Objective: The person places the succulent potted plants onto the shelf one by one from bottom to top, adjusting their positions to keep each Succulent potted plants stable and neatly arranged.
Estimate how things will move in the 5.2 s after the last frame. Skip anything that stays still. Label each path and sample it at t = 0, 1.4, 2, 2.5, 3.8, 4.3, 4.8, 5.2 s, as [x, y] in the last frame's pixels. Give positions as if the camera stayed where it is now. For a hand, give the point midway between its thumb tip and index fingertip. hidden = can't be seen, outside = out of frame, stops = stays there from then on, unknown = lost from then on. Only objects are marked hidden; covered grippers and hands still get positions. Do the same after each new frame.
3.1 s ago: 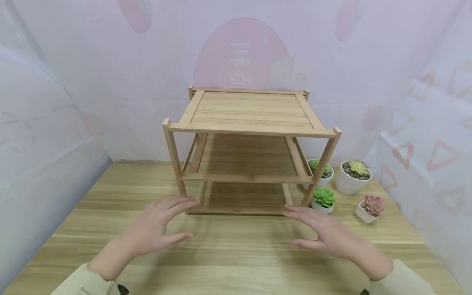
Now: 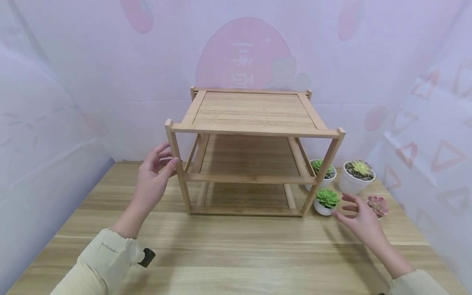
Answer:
green succulent in small round white pot: [326, 202] [326, 201] [326, 202] [327, 202] [334, 209] [332, 213] [325, 215] [317, 218]
right hand: [330, 203] [320, 203] [318, 204] [320, 204] [326, 211] [325, 215] [318, 217] [310, 220]

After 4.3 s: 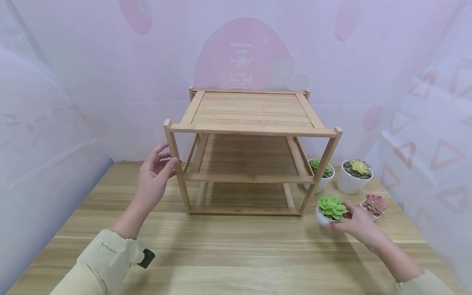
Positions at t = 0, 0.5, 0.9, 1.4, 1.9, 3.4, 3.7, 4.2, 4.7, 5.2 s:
green succulent in small round white pot: [330, 211] [323, 213] [315, 216] [304, 219] [293, 219] [266, 207] [260, 206] [251, 205] [245, 202] [238, 197]
right hand: [324, 214] [317, 216] [308, 219] [296, 222] [285, 222] [262, 209] [256, 208] [247, 206] [242, 202] [235, 197]

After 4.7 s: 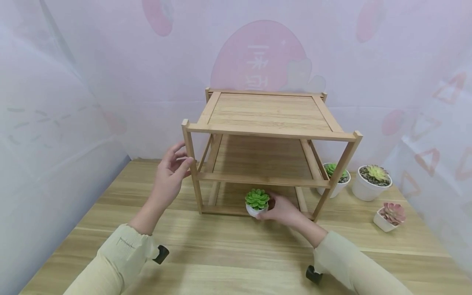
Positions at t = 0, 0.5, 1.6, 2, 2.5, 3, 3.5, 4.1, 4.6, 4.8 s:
green succulent in small round white pot: [257, 203] [250, 199] [238, 192] [234, 193] stops
right hand: [254, 203] [247, 198] [232, 192] [229, 191] [229, 192] [234, 193] [241, 193] [250, 197] [260, 204] [266, 208]

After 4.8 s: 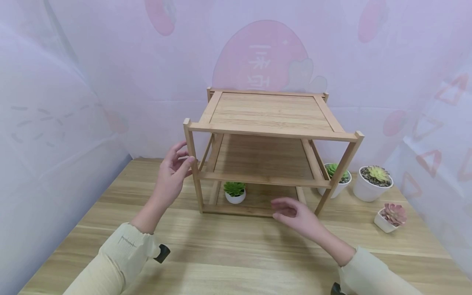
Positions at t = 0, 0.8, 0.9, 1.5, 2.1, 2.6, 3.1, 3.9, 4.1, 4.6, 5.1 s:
right hand: [267, 207] [290, 211] [295, 211] [317, 209] [329, 200] [334, 197] [342, 190] [339, 184] [338, 183] [335, 181] [334, 180]

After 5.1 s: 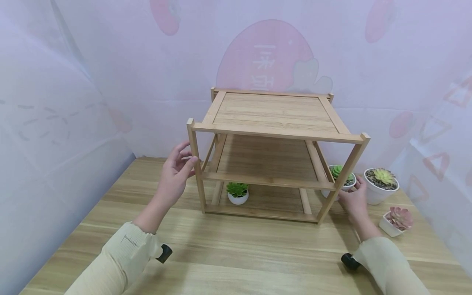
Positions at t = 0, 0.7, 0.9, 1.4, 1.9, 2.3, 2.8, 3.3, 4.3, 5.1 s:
green succulent in large white pot with gravel: [340, 181] [340, 180] [340, 180] [342, 181] [345, 184] [346, 186] [350, 188] [351, 193] [355, 205] [358, 215]
right hand: [338, 182] [336, 182] [336, 181] [339, 181] [343, 182] [344, 182] [345, 185] [347, 189] [351, 203] [356, 214]

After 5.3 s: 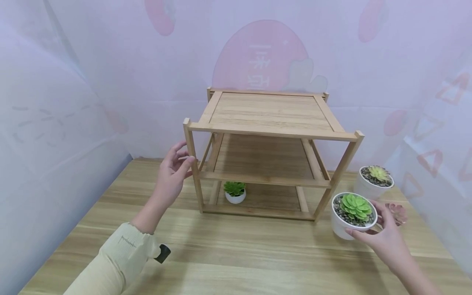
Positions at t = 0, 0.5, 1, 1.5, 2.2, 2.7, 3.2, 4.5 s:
green succulent in large white pot with gravel: [353, 216] [347, 217] [332, 218] [313, 215] [293, 210] [289, 205] [286, 200] [280, 195]
right hand: [350, 215] [345, 217] [330, 215] [311, 213] [291, 207] [287, 202] [284, 196] [278, 186]

